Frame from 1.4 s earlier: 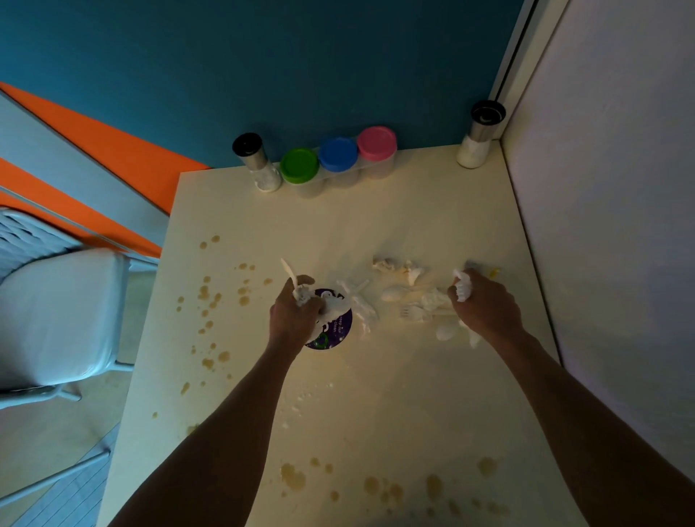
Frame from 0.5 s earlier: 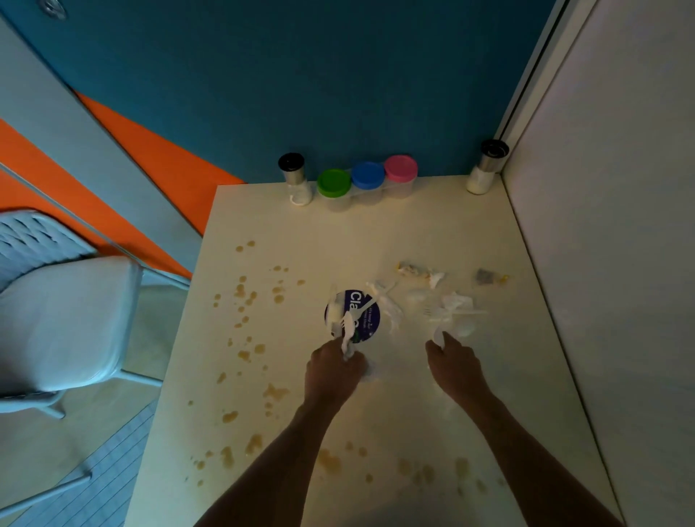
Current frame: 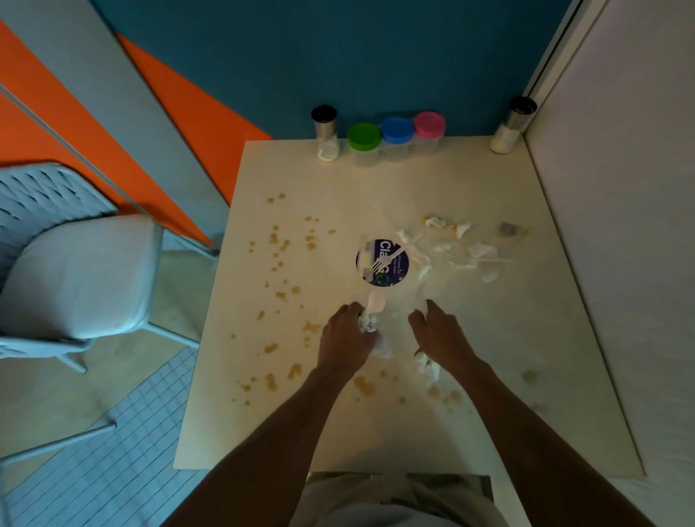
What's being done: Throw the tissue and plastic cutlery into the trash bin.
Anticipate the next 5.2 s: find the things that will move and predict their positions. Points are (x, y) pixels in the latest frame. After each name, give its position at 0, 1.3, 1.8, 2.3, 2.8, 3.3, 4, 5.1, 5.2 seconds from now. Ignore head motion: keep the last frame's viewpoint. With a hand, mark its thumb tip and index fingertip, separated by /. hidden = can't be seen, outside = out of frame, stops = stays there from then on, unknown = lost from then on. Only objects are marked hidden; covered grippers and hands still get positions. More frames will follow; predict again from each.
crumpled tissue with plastic spoon: (371, 321) (64, 444) (40, 373) (88, 289) (139, 275) (211, 270) (250, 267) hidden hidden
crumpled tissue with plastic fork: (425, 346) (128, 423) (106, 367) (134, 301) (165, 287) (220, 283) (256, 260) hidden hidden
left hand: (372, 326)/(364, 315) (65, 448)/(66, 452) (40, 380)/(37, 381) (91, 293)/(92, 296) (136, 278)/(141, 274) (205, 282)/(208, 275) (248, 276)/(246, 262) (139, 238)/(146, 222) (129, 242)/(137, 225)
right hand: (414, 314)/(420, 320) (108, 417)/(127, 415) (91, 360)/(104, 363) (128, 291)/(134, 296) (165, 269)/(167, 276) (214, 268)/(221, 278) (248, 267)/(266, 258) (145, 232)/(153, 227) (137, 240)/(147, 230)

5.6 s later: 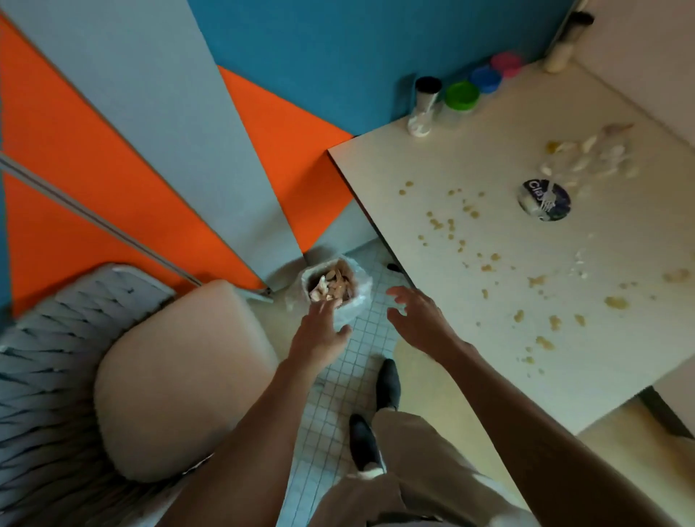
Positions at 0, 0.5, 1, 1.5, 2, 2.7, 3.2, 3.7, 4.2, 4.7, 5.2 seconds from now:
tissue scraps with white plastic fork: (569, 146) (569, 146) (569, 146) (569, 146) (569, 146) (568, 145) (570, 140) (574, 171) (593, 193) (598, 179) (617, 165)
used tea bag: (612, 129) (612, 129) (612, 129) (612, 129) (612, 129) (614, 133) (600, 143) (609, 131) hidden hidden hidden
left hand: (351, 325)/(340, 299) (447, 321)/(441, 294) (588, 315)/(572, 290) (641, 248)/(628, 226) (620, 167)/(603, 151) (602, 140)/(585, 138) (582, 136)/(583, 131) (589, 164)/(581, 163) (606, 185)/(601, 186) (595, 168)/(613, 164) (631, 159)/(619, 154)
right hand: (389, 309)/(387, 290) (509, 326)/(506, 307) (666, 326)/(654, 306) outside (684, 181)/(669, 172) (644, 124)/(632, 121) (626, 128)/(616, 128) (643, 119)/(629, 122) (634, 146)/(613, 147) (643, 121)/(630, 127) (649, 96)/(639, 97)

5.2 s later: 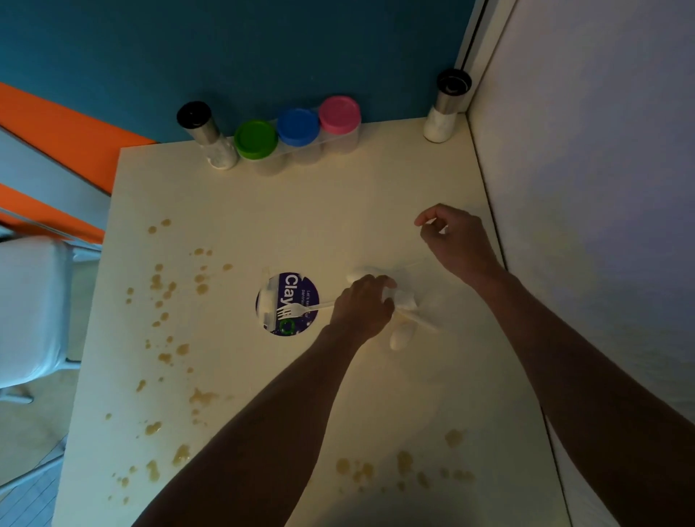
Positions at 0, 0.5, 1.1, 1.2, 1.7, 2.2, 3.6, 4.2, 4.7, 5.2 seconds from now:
tissue scraps with white plastic fork: (388, 294) (400, 285) (328, 286) (324, 295) (313, 313) (312, 317) (375, 281) (267, 355) (74, 498) outside
bunch of white plastic cutlery: (410, 316) (419, 306) (412, 306) (415, 297) (403, 284) (400, 292) (448, 310) (347, 366) (139, 481) outside
left hand: (392, 298)/(394, 283) (407, 279)/(402, 277) (336, 258)/(335, 278) (319, 263)/(325, 286) (307, 319)/(313, 302) (307, 317)/(303, 308) (363, 291)/(355, 287) (274, 362)/(267, 353) (107, 495)/(109, 476) outside
right hand: (426, 229)/(416, 225) (437, 305)/(425, 288) (443, 328)/(440, 317) (444, 324)/(439, 315) (419, 303)/(417, 292) (411, 302)/(420, 292) (442, 317)/(433, 316) (338, 375)/(342, 389) (135, 491)/(145, 501) outside

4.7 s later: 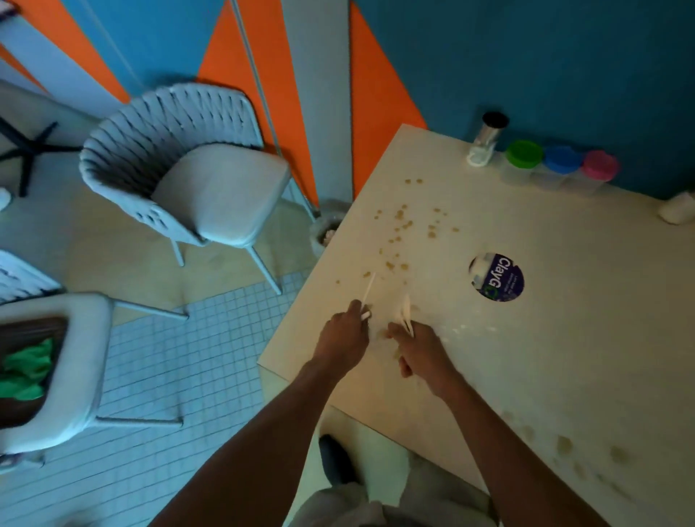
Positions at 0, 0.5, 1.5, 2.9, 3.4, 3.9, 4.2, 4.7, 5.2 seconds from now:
tissue scraps with white plastic fork: (366, 303) (233, 291) (226, 177) (320, 204) (344, 215) (338, 220) (338, 220) hidden hidden
bunch of white plastic cutlery: (406, 318) (270, 288) (249, 204) (334, 222) (360, 233) (351, 228) (351, 228) hidden hidden
left hand: (365, 319)/(364, 310) (247, 299)/(249, 310) (225, 216)/(238, 203) (309, 226)/(321, 220) (343, 229)/(349, 221) (336, 236)/(343, 228) (321, 212)/(331, 209) (295, 175)/(309, 173) (282, 213)/(298, 210)
right hand: (392, 325)/(388, 338) (261, 295)/(264, 312) (249, 219)/(246, 224) (334, 231)/(330, 229) (350, 237)/(353, 242) (348, 236)/(354, 238) (331, 220)/(335, 222) (300, 194)/(305, 194) (300, 221)/(305, 218)

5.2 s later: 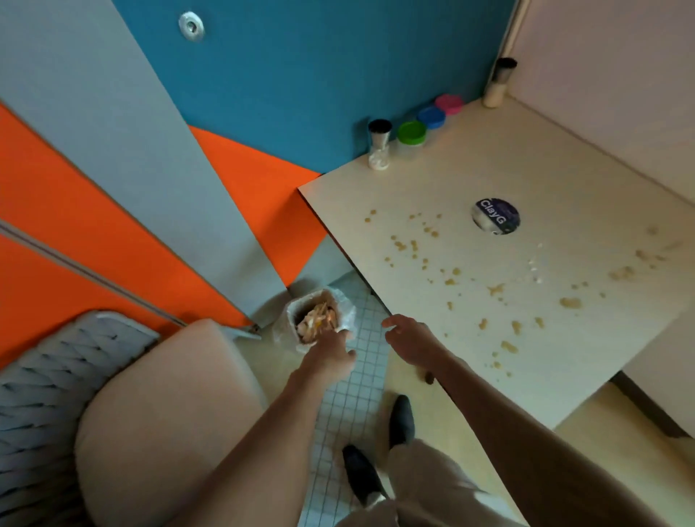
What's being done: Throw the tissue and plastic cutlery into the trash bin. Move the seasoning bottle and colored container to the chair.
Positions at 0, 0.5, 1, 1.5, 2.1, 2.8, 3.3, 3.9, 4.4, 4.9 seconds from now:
clear seasoning grinder with black cap: (379, 145) (379, 145) (379, 145) (379, 145) (379, 145) (379, 145) (381, 142) (410, 156) (460, 157) (503, 187)
white seasoning grinder with black cap: (498, 84) (498, 84) (498, 84) (498, 84) (498, 84) (498, 84) (502, 75) (496, 100) (510, 121) (538, 170)
left hand: (355, 349)/(350, 332) (481, 332)/(479, 320) (594, 301)/(586, 287) (561, 223)/(542, 214) (474, 152)/(460, 150) (409, 135)/(387, 115) (401, 130)/(391, 128) (430, 143)/(413, 135) (484, 145)/(462, 129) (531, 181)/(508, 160)
right hand: (391, 334)/(380, 328) (534, 335)/(516, 322) (655, 307)/(629, 294) (666, 236)/(645, 226) (560, 141)/(545, 135) (488, 96)/(482, 76) (498, 86)/(496, 64) (502, 96)/(502, 69) (522, 118)/(515, 91) (559, 166)/(544, 143)

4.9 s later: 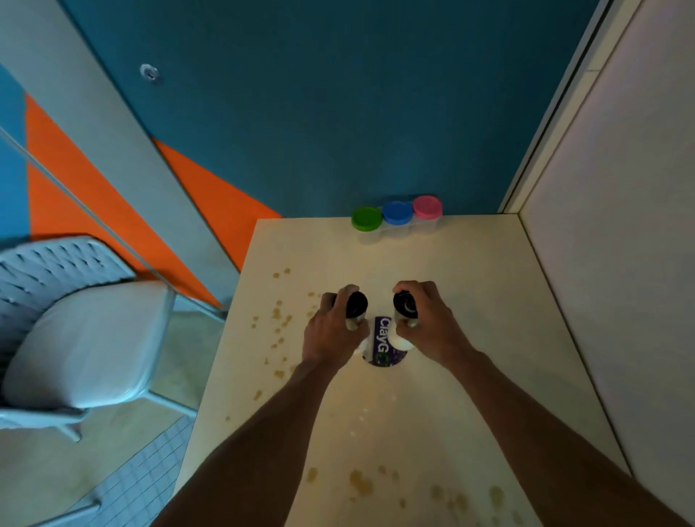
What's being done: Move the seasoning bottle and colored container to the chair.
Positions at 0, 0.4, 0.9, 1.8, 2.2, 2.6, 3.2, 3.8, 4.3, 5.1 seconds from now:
clear seasoning grinder with black cap: (356, 314) (314, 387) (222, 495) (2, 506) (2, 435) outside (28, 313) (50, 289) (40, 285) (13, 280)
white seasoning grinder with black cap: (404, 318) (370, 390) (288, 474) (31, 480) (40, 405) (38, 347) (44, 291) (63, 280) (54, 277) (36, 275)
left hand: (366, 325)/(355, 290) (328, 403)/(314, 363) (241, 507)/(215, 464) (24, 511)/(11, 473) (25, 440)/(17, 411) (22, 377)/(19, 351) (47, 326)/(47, 311) (71, 302)/(66, 288) (62, 306)/(53, 285) (75, 309)/(86, 294)
right hand: (402, 326)/(395, 293) (368, 396)/(358, 359) (288, 478)/(273, 440) (60, 481)/(44, 446) (63, 413)/(57, 384) (60, 360)/(55, 336) (64, 308)/(63, 291) (82, 298)/(80, 283) (74, 301)/(80, 276) (91, 308)/(117, 289)

